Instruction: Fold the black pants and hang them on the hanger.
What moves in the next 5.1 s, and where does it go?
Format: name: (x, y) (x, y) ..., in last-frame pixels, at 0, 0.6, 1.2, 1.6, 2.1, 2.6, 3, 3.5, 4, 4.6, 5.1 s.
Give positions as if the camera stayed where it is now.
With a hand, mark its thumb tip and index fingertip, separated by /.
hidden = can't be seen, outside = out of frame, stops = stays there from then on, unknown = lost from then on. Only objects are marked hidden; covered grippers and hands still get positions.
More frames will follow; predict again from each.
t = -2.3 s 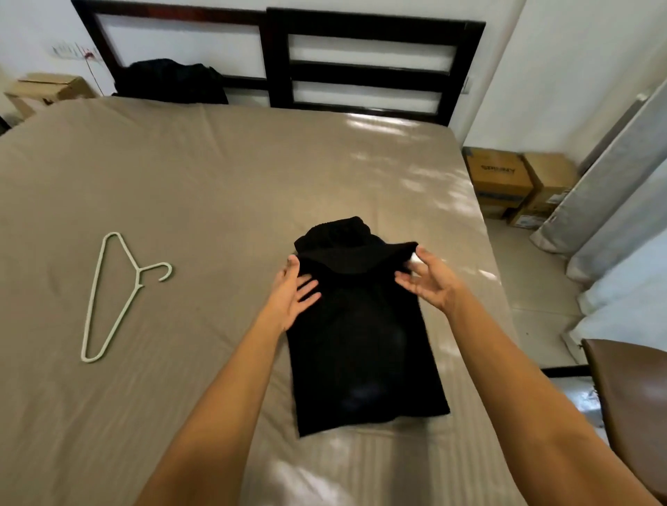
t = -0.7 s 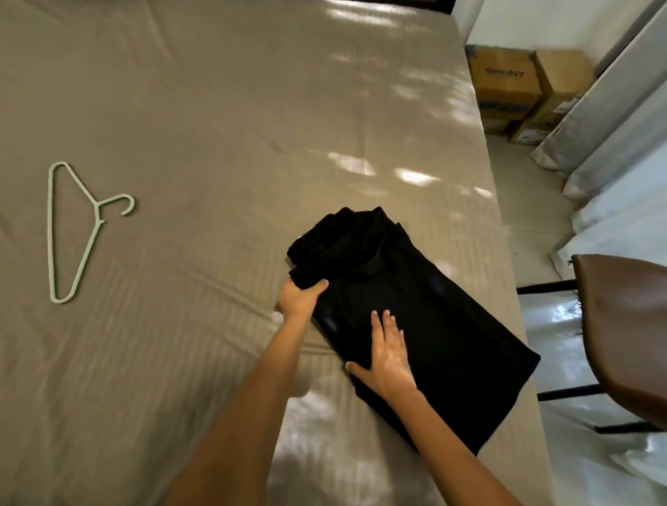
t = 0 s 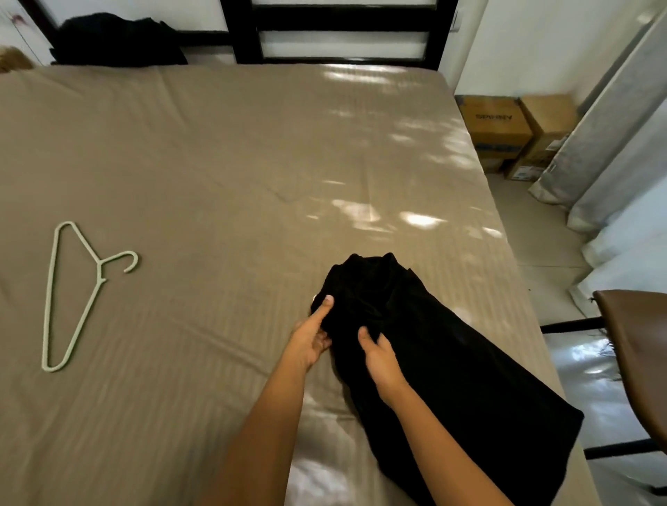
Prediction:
black pants: (443, 381) (380, 392) (366, 402) (361, 400) (293, 352) (293, 352) (293, 352) (357, 388) (357, 400) (356, 389) (354, 394)
pale green plastic hanger: (78, 287) (78, 287) (78, 287) (78, 287) (78, 287) (66, 285) (69, 262) (170, 273) (328, 311) (392, 333) (414, 363)
left hand: (337, 299)/(339, 308) (204, 392)/(185, 390) (258, 355)/(243, 326) (298, 347)/(278, 342) (217, 331)/(210, 334) (90, 336)/(67, 320) (69, 321)/(73, 317) (125, 350)/(136, 347) (280, 399)/(293, 393) (334, 394)/(339, 410) (312, 367)/(295, 374)
right hand: (357, 326)/(357, 317) (266, 378)/(273, 341) (354, 382)/(368, 345) (361, 407)/(393, 363) (261, 438)/(304, 357) (226, 411)/(232, 353) (221, 421)/(251, 342) (292, 363)/(297, 348) (328, 333)/(324, 331) (384, 343)/(364, 341) (411, 381)/(403, 380)

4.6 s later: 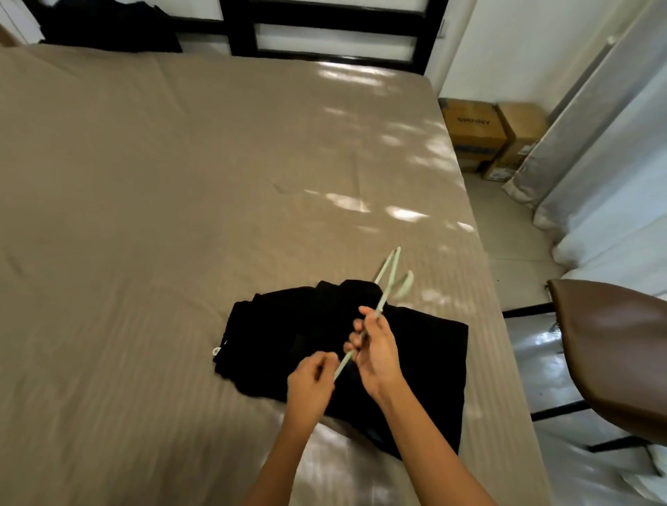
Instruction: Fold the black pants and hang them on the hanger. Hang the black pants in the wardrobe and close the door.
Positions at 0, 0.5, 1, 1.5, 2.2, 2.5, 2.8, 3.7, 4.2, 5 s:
black pants: (349, 349) (345, 358) (317, 363) (324, 365) outside hidden hidden hidden hidden hidden
pale green plastic hanger: (379, 305) (399, 329) (462, 369) (470, 327) outside hidden hidden hidden hidden hidden
left hand: (333, 352)/(336, 364) (312, 334)/(296, 341) (190, 355)/(165, 370) (402, 355)/(376, 344) outside unknown
right hand: (373, 312)/(357, 311) (393, 344)/(387, 342) (461, 389)/(463, 387) (477, 343)/(463, 351) unknown

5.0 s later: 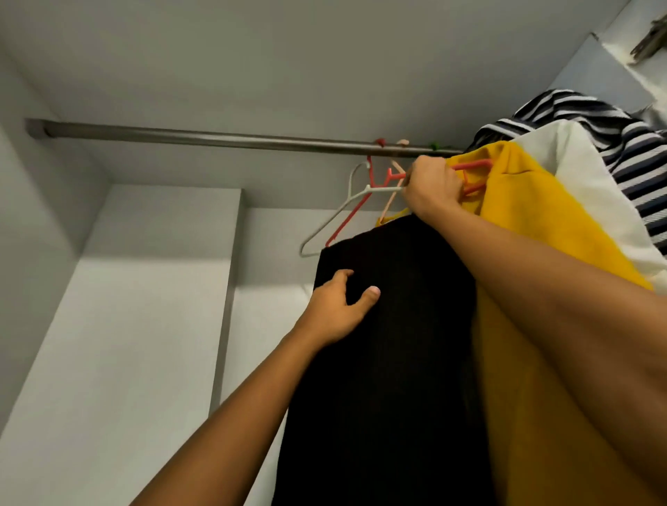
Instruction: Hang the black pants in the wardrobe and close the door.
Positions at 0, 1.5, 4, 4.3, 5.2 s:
black pants: (391, 370) outside hidden hidden hidden
pale green plastic hanger: (360, 203) (374, 185) (374, 185) (374, 185) hidden
left hand: (376, 284)/(353, 263) (383, 488)/(353, 431) unknown
right hand: (418, 180)/(414, 175) (522, 260)/(503, 247) unknown

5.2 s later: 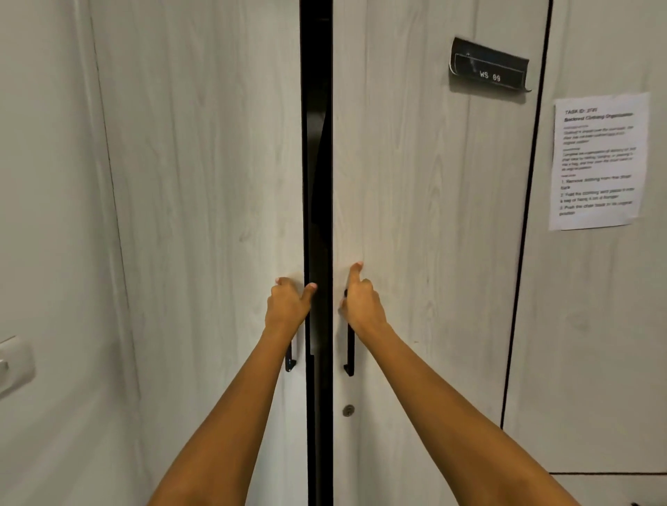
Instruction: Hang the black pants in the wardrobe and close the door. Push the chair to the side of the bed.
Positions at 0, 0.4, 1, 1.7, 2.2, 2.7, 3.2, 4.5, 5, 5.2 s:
light wood wardrobe door: (208, 250) (222, 237) (222, 222) (239, 243) (245, 250) hidden hidden hidden hidden hidden
light wood wardrobe door with black label: (427, 250) (418, 240) (415, 226) (400, 229) (334, 310) hidden hidden hidden hidden hidden
left hand: (312, 283)/(282, 283) (322, 277)/(295, 274) (317, 283)/(296, 273) (318, 282)/(297, 260) (277, 320)/(254, 291) unknown
right hand: (349, 298)/(361, 260) (337, 259)/(341, 252) (331, 266)/(339, 250) (326, 290)/(333, 251) (282, 313)/(291, 272) outside unknown

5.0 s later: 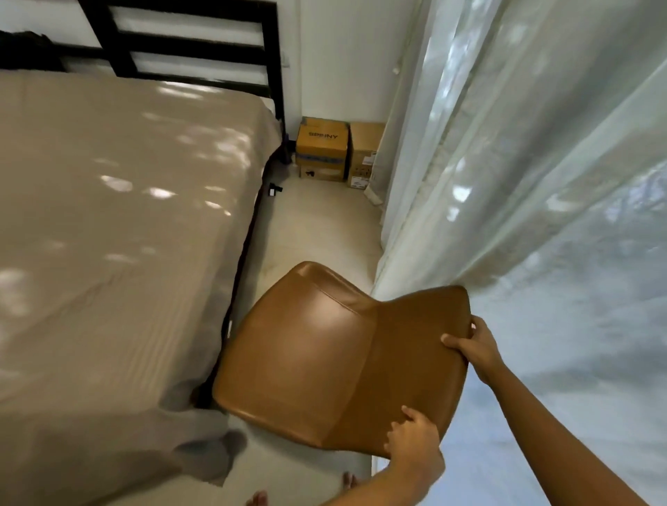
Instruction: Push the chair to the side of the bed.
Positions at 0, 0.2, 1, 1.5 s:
brown leather chair: (349, 365) (360, 356) (381, 321) (365, 334)
left hand: (430, 450)/(400, 404) (454, 428)/(420, 389) (481, 360)/(465, 324) (465, 376)/(458, 342)
right hand: (438, 337)/(459, 324) (441, 357)/(461, 338) (466, 303)/(483, 290) (466, 317)/(490, 303)

